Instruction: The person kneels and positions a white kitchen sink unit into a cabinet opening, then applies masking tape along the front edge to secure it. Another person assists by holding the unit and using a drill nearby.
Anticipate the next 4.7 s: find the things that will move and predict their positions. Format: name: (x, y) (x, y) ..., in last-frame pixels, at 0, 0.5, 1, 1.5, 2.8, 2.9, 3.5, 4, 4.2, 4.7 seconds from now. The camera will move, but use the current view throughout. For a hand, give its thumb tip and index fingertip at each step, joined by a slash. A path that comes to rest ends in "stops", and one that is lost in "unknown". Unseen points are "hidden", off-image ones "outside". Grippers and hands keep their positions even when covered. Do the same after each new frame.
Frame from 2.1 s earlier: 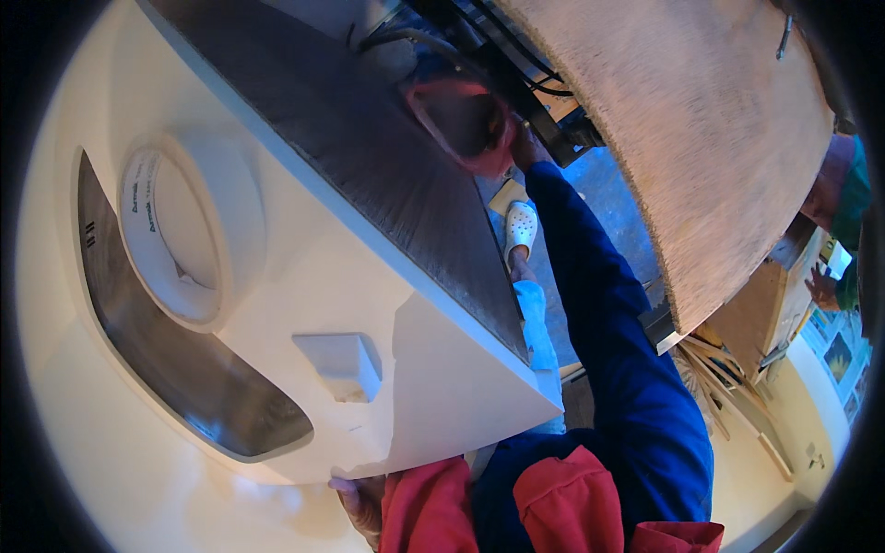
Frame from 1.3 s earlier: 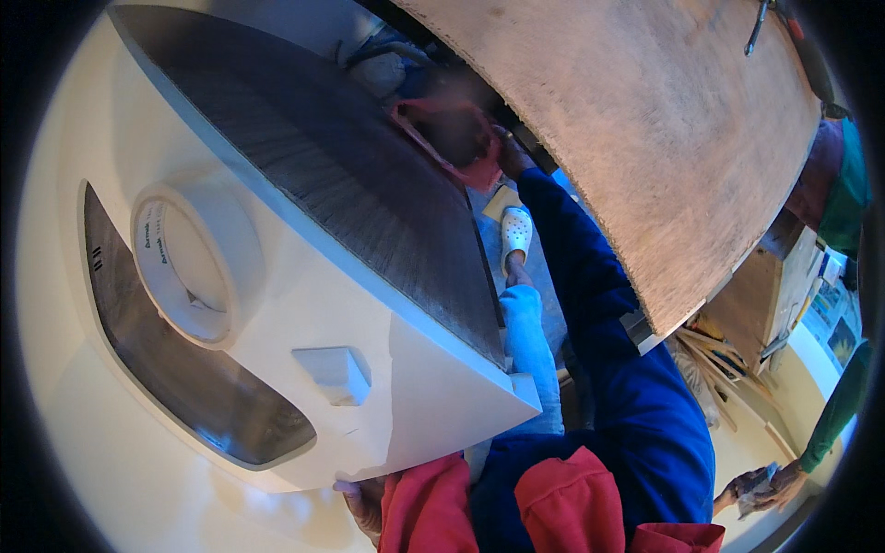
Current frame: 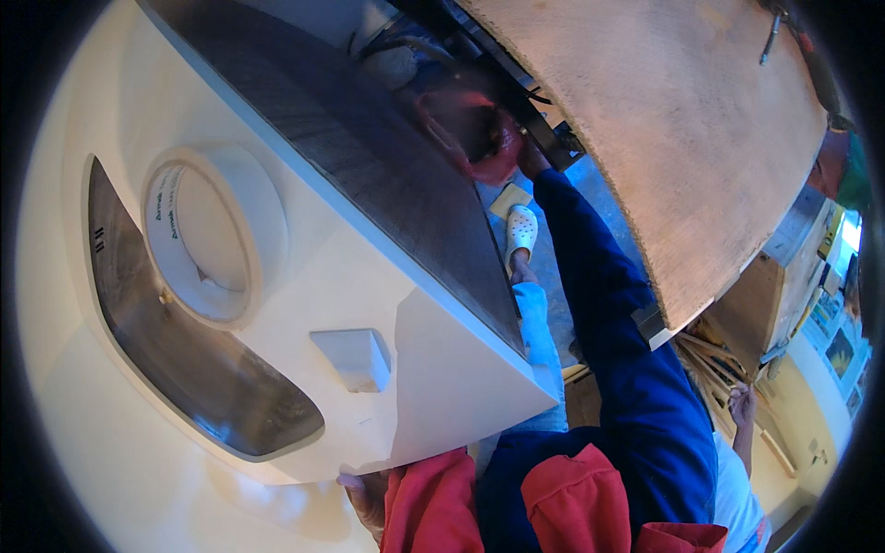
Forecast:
red plastic bag: (470, 131) (454, 127) (478, 130) (483, 145) (482, 120) stops
white countertop with steel sink: (214, 332) (200, 328) (214, 319) (209, 318) (220, 363) (219, 373) (334, 439) (313, 457) (311, 461) (320, 471)
left hand: (332, 482)/(344, 437) (316, 474)/(321, 438) (331, 476)/(334, 442) (326, 467)/(333, 436) (326, 440)/(337, 410) (325, 442)/(336, 410) (308, 461)/(287, 409) (315, 469)/(290, 418) (321, 471)/(301, 421) (330, 422)/(331, 464)
right hand: (512, 145)/(509, 130) (491, 158)/(490, 148) (505, 187)/(502, 182) (503, 200)/(509, 198) (586, 407)/(582, 403) (579, 416)/(577, 429) (396, 412)/(374, 461) (350, 410)/(350, 469) (346, 400)/(344, 464) (355, 417)/(360, 471)

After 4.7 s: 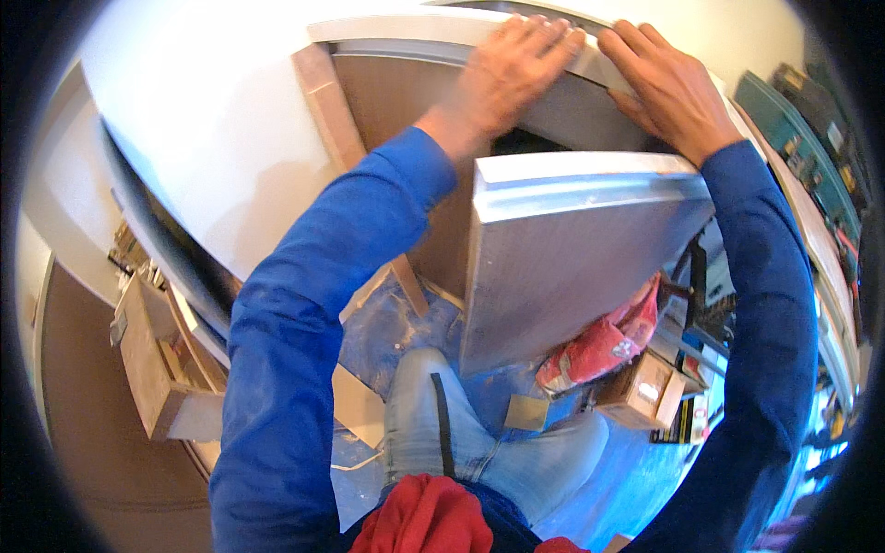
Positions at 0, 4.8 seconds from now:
red plastic bag: (604, 343) (613, 308)
right hand: (618, 82)/(606, 43) (649, 283)/(648, 279)

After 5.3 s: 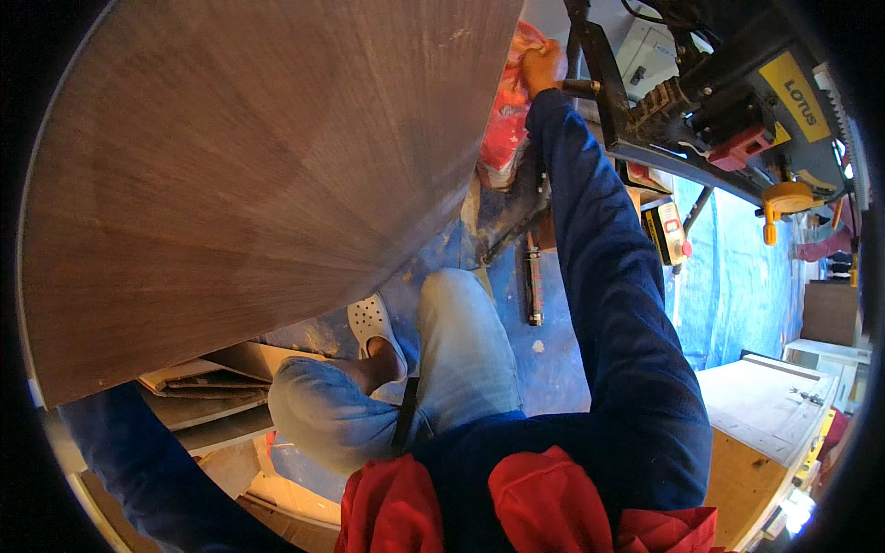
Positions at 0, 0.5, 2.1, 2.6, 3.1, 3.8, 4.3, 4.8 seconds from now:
red plastic bag: (512, 108) (510, 128) (510, 128) (510, 128) (510, 128) hidden hidden hidden
right hand: (528, 43)/(530, 43) (508, 243)/(509, 226) unknown

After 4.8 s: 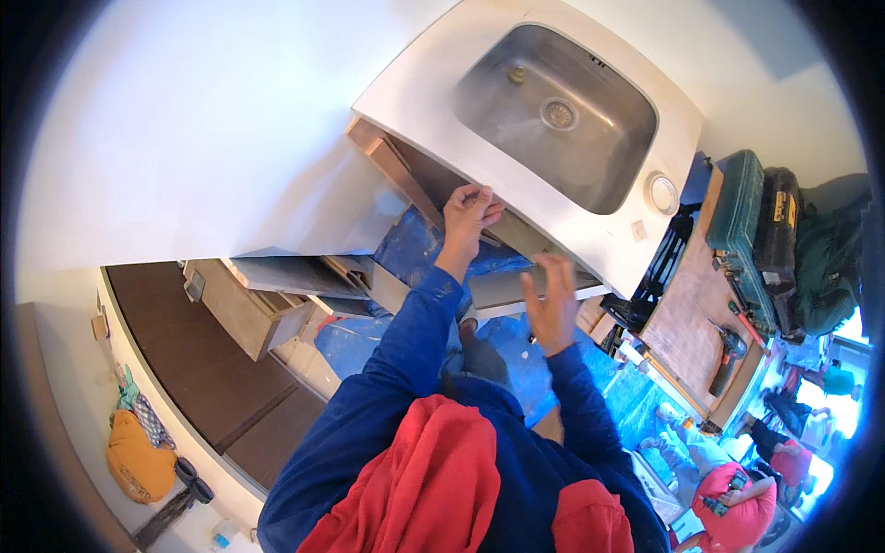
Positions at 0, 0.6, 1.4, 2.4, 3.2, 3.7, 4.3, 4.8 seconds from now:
long wooden support stick: (405, 182) (405, 182) (398, 174) (397, 172) (397, 173) (394, 172) (400, 149) (400, 149)
left hand: (489, 188)/(482, 190) (492, 195)/(486, 196) (393, 168)/(373, 156) (385, 164)/(376, 155) (385, 163)/(373, 155) (386, 162)/(375, 157) (380, 131)/(373, 125) (467, 212)/(498, 178)
right hand: (526, 278)/(540, 252) (523, 220)/(520, 218) (529, 227)/(524, 222) (530, 225)/(523, 223) (531, 221)/(522, 215) (533, 222)/(524, 218) (527, 227)/(522, 216) (500, 225)/(501, 221)

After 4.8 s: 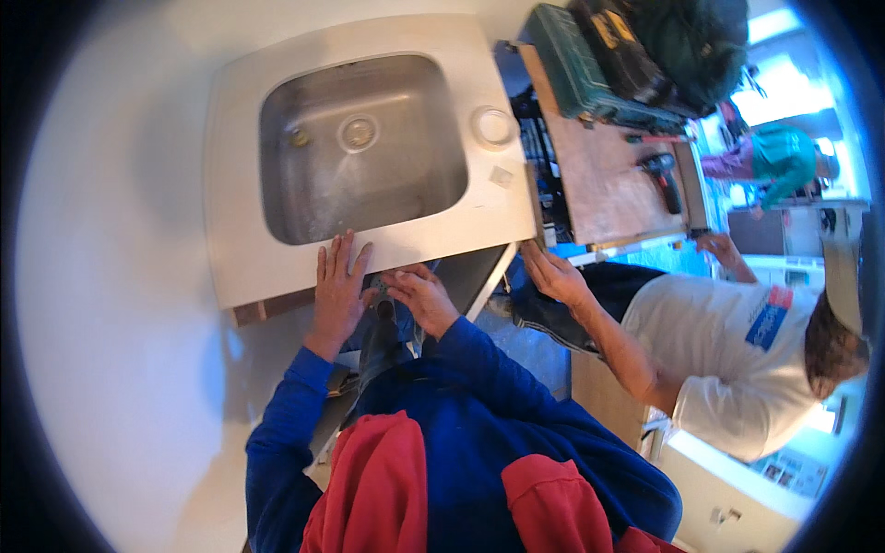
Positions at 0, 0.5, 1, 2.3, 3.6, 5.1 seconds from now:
short dark wood strip: (534, 205) (534, 205) (534, 205) (534, 205) (534, 205) (542, 188)
left hand: (368, 289)/(364, 245) (366, 270)/(378, 237) (368, 268)/(379, 237) (374, 249)/(390, 218) (380, 261)/(382, 265) (385, 256)/(387, 260)
right hand: (399, 274)/(397, 268) (394, 274)/(392, 270) (396, 266)/(393, 269) (464, 235)/(458, 240) (493, 343)/(489, 333) (552, 204)/(559, 209)

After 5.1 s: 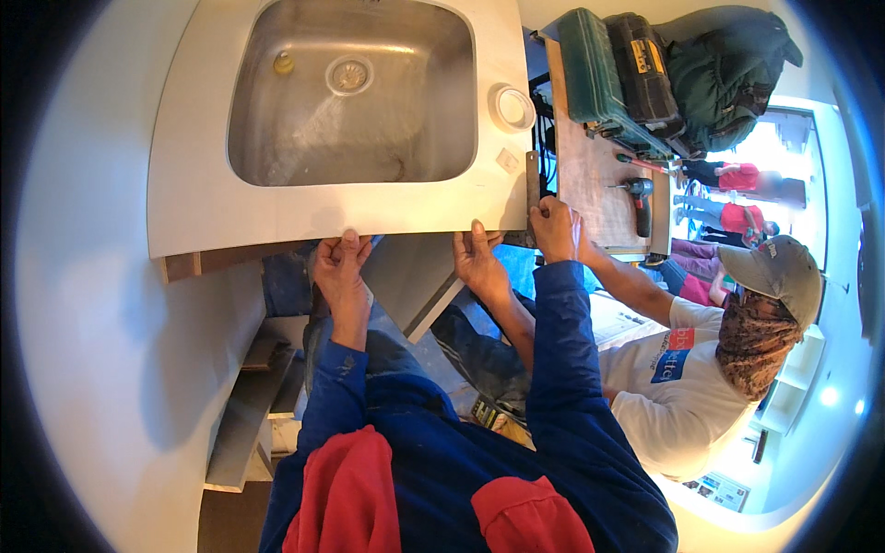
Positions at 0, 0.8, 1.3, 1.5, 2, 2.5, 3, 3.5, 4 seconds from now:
white countertop with steel sink: (353, 104) (349, 105) (330, 115) (330, 117) (331, 120) (354, 107) (361, 109) (361, 107) (327, 119)
short dark wood strip: (532, 191) (533, 190) (534, 189) (535, 186) (534, 187) (532, 202) (532, 202) (524, 205) (533, 212)
left hand: (350, 231)/(348, 233) (351, 229)/(350, 231) (354, 225)/(355, 226) (355, 223)/(357, 222) (356, 216)/(359, 219) (339, 222)/(343, 226) (325, 212)/(325, 215) (325, 212)/(325, 220) (346, 214)/(349, 213)
right hand: (536, 209)/(541, 215) (533, 206)/(538, 210) (536, 200)/(545, 206) (536, 198)/(545, 204) (534, 189)/(544, 192) (458, 275)/(464, 257) (489, 297)/(501, 286) (517, 243)/(532, 238) (401, 247)/(403, 200)

